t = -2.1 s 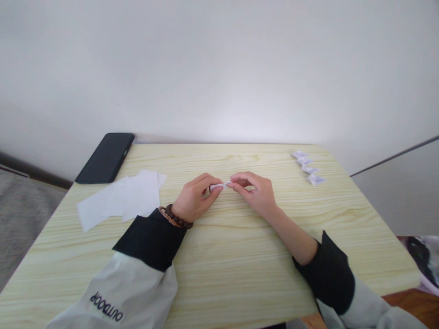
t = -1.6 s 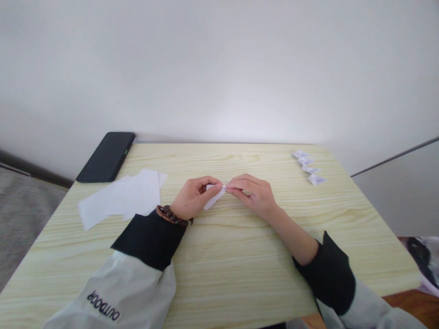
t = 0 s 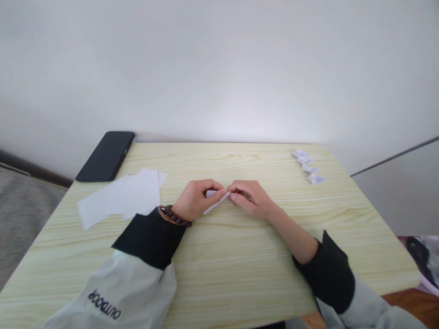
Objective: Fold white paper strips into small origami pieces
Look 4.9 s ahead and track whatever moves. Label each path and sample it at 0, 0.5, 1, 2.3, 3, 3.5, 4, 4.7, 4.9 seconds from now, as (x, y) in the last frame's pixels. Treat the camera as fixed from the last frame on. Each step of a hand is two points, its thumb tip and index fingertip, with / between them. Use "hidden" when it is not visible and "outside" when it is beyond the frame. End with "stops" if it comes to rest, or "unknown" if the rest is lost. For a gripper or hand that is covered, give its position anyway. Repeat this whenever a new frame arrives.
folded white paper piece: (215, 198) (223, 178) (227, 181) stops
left hand: (226, 192)/(224, 197) (222, 183)/(219, 175) (220, 183)/(213, 179) (218, 181)/(219, 181) (216, 182)/(220, 183) (215, 182)/(220, 182) (220, 184)/(219, 181) stops
right hand: (231, 197)/(229, 200) (237, 182)/(236, 187) (231, 186)/(232, 184) (231, 185)/(232, 184) (231, 186)/(228, 185) (232, 185)/(229, 184) (233, 183)/(230, 183) (232, 185)/(228, 185) (230, 186)/(228, 186)

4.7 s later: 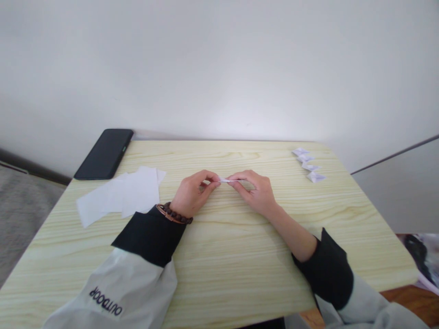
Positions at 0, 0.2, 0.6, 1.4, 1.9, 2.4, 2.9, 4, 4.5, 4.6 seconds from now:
folded white paper piece: (227, 180) (226, 180) (226, 181) (224, 181) (226, 181) (223, 174) (223, 178) (220, 189) stops
left hand: (220, 182)/(219, 183) (219, 181)/(218, 182) (218, 180)/(215, 180) (218, 174)/(216, 177) (221, 185)/(220, 188) (216, 178)/(213, 177) (219, 183)/(218, 184) (223, 186)/(218, 200) stops
right hand: (232, 183)/(228, 183) (230, 184)/(228, 184) (228, 185)/(231, 185) (229, 182)/(230, 182) (228, 184)/(228, 183) (234, 176)/(228, 173) (233, 177)/(230, 182) (227, 188)/(229, 199) stops

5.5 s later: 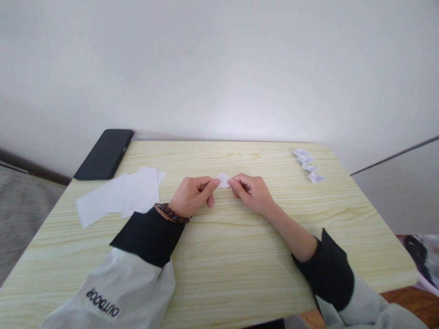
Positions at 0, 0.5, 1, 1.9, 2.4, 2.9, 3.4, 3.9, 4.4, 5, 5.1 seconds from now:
folded white paper piece: (224, 181) (224, 178) (220, 186) (225, 185) (225, 182) (224, 182) (226, 183) (227, 190) stops
left hand: (220, 182)/(218, 198) (220, 183)/(219, 196) (221, 181)/(220, 187) (226, 193)/(224, 174) (226, 191)/(223, 177) (227, 192)/(222, 176) (220, 186)/(221, 177) (219, 188)/(221, 185) (222, 190)/(222, 189) (226, 194)/(226, 188) (225, 193)/(225, 189)
right hand: (231, 183)/(235, 195) (231, 181)/(237, 192) (229, 187)/(236, 196) (231, 187)/(237, 194) (229, 188)/(230, 193) (231, 187)/(233, 192) (232, 182)/(228, 184) (228, 192)/(235, 196) stops

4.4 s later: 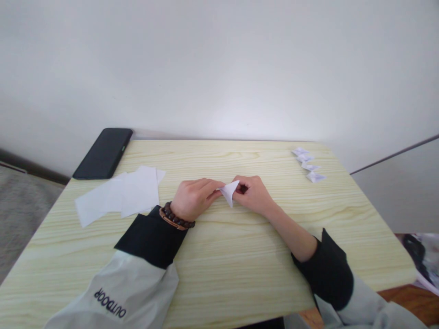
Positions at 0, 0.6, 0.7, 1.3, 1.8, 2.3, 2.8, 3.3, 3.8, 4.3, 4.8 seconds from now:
left hand: (223, 190)/(222, 188) (227, 194)/(226, 187) (225, 193)/(225, 188) (223, 187)/(223, 183) (224, 181)/(227, 179) (225, 180)/(226, 189) (223, 182)/(223, 185) (227, 185)/(225, 185) (228, 186)/(226, 185) (228, 188)/(226, 187) (227, 183)/(226, 184)
right hand: (229, 192)/(235, 196) (227, 192)/(237, 196) (226, 192)/(237, 197) (229, 185)/(229, 187) (238, 180)/(234, 178) (234, 187)/(226, 187) (236, 186)/(226, 185) (232, 185)/(232, 192) (233, 184)/(234, 192) (235, 181)/(235, 191) (232, 186)/(234, 194)

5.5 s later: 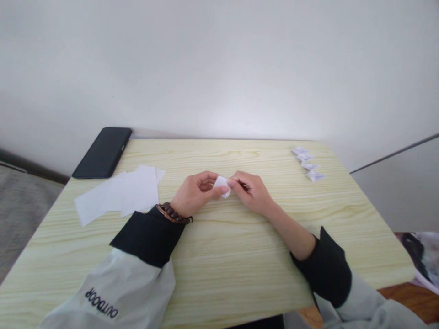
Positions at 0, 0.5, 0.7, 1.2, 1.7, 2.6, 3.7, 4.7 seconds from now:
left hand: (230, 190)/(226, 184) (230, 192)/(226, 192) (231, 196)/(228, 190) (225, 182)/(228, 191) (229, 191)/(226, 200) (223, 183)/(223, 189) (228, 190)/(225, 193) (229, 191)/(227, 193)

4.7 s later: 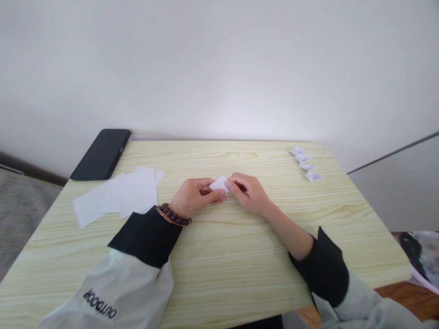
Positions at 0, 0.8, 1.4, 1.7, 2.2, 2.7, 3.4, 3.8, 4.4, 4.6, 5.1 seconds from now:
left hand: (227, 192)/(225, 194) (219, 183)/(217, 184) (217, 195)/(220, 181) (214, 193)/(215, 191) (214, 197)/(217, 188) (217, 192)/(217, 186) (214, 194)/(218, 185) (215, 189)/(217, 179) (216, 191)/(214, 182) (217, 191)/(216, 186) (217, 192)/(214, 186)
right hand: (227, 184)/(230, 194) (224, 188)/(223, 195) (226, 183)/(227, 192) (224, 188)/(224, 190) (224, 192)/(226, 196) (228, 185)/(231, 195) (222, 191)/(218, 182) (222, 190)/(217, 183) (221, 189)/(220, 185) stops

